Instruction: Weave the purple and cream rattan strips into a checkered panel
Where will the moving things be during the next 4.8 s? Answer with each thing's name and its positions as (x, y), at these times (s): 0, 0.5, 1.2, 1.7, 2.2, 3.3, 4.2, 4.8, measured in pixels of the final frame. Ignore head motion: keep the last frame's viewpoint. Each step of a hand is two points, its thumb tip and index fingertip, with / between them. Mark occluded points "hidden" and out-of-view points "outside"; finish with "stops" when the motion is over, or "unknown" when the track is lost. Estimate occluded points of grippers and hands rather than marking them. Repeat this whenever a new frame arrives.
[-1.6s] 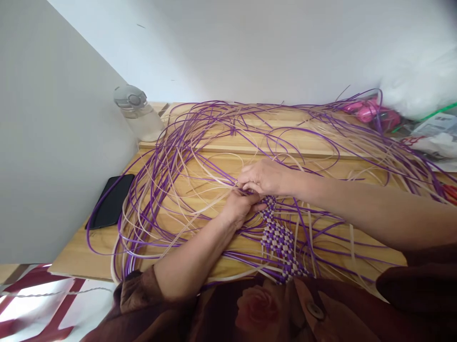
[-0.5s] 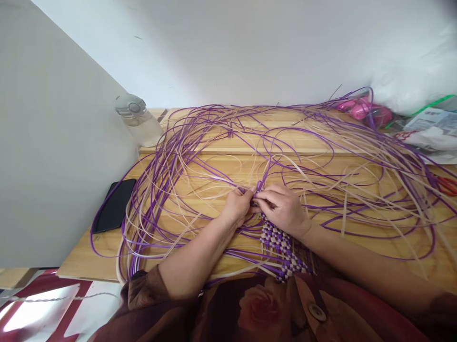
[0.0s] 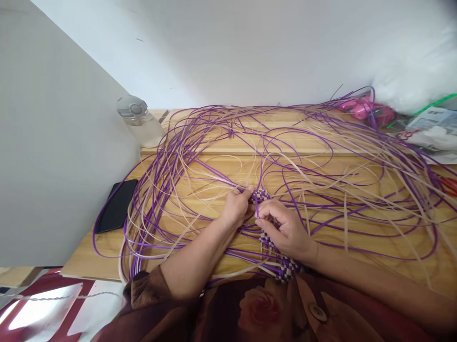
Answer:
purple and cream checkered woven panel: (273, 245) (276, 244) (278, 235) stops
left hand: (259, 184)/(252, 194) (265, 190)/(260, 199) (269, 189)/(265, 194) (268, 191)/(263, 191) (259, 188)/(257, 186) (262, 194)/(259, 189) (268, 193)/(263, 191) (268, 193)/(260, 191)
right hand: (261, 218)/(264, 220) (257, 210)/(260, 216) (263, 163)/(270, 169) (272, 164)/(271, 170) (270, 179)/(263, 182) (269, 173)/(263, 173) (261, 193)/(253, 181) (255, 174)/(260, 178)

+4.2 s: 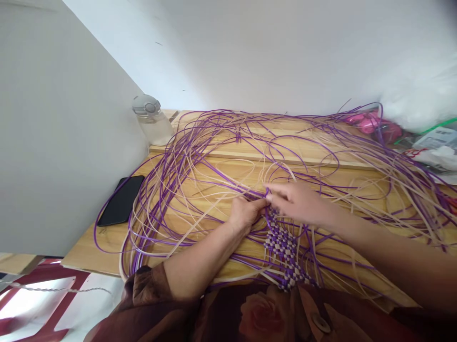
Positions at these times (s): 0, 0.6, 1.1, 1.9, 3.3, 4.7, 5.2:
purple rattan strip: hidden hidden hidden hidden (327, 199) hidden (344, 246)
right hand: (268, 199)/(259, 186) (262, 179)/(266, 183) (256, 188)/(259, 190) (324, 166)/(324, 169) (272, 203)/(277, 211) unknown

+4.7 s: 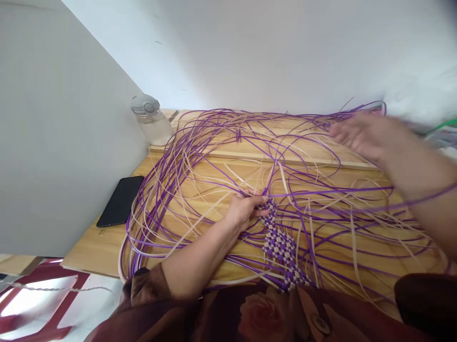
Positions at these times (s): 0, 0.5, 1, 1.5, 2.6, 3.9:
purple rattan strip: hidden (345, 250) (356, 242) (350, 231) (328, 208) (306, 191)

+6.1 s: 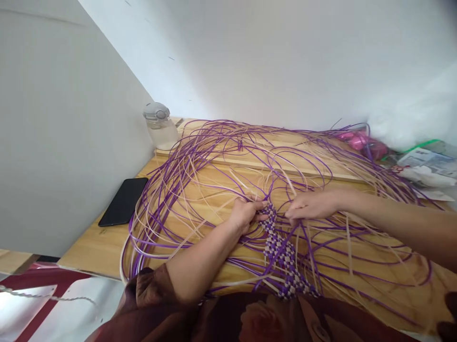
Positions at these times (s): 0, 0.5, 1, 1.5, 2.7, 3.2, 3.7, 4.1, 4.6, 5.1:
purple rattan strip: (289, 237) (296, 245) hidden hidden hidden hidden hidden hidden hidden hidden
left hand: (270, 203)/(262, 201) (270, 203)/(261, 201) (270, 203)/(263, 202) (272, 203)/(265, 201) (268, 198)/(264, 202) (268, 198)/(260, 202) (270, 197)/(262, 202) (273, 202)/(266, 207) (273, 202)/(268, 210) (275, 202)/(270, 204)
right hand: (286, 213)/(298, 223) (305, 220)/(305, 221) unknown

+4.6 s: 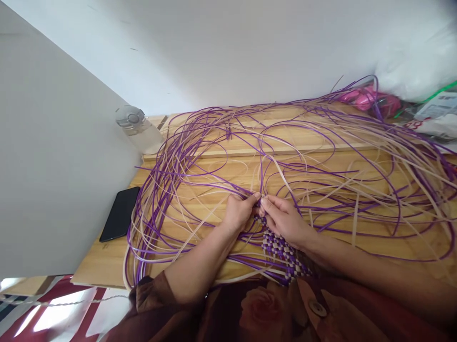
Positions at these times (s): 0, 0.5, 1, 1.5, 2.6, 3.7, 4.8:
cream rattan strip: hidden hidden hidden hidden hidden (265, 166) (279, 181)
left hand: (264, 193)/(261, 201) (266, 193)/(262, 194) (262, 189)/(258, 192) (265, 193)/(263, 187) (264, 194)/(263, 194) (268, 195)/(262, 195) (265, 195)/(260, 189)
right hand: (262, 200)/(264, 214) (256, 183)/(262, 187) (263, 148)/(262, 159) (260, 177)/(260, 184) (259, 202)/(251, 194) (257, 195)/(267, 194) (260, 187)/(263, 187)

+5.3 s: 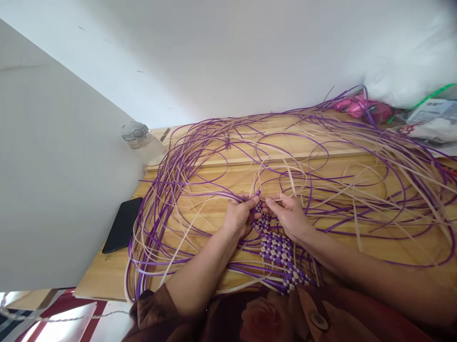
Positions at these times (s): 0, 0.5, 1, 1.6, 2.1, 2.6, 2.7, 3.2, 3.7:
cream rattan strip: (280, 197) (304, 173) hidden hidden hidden hidden hidden hidden hidden
purple rattan strip: hidden hidden hidden hidden hidden (277, 225) (293, 213) (291, 182) (293, 176)
right hand: (265, 198)/(266, 200) (323, 155)/(320, 165) unknown

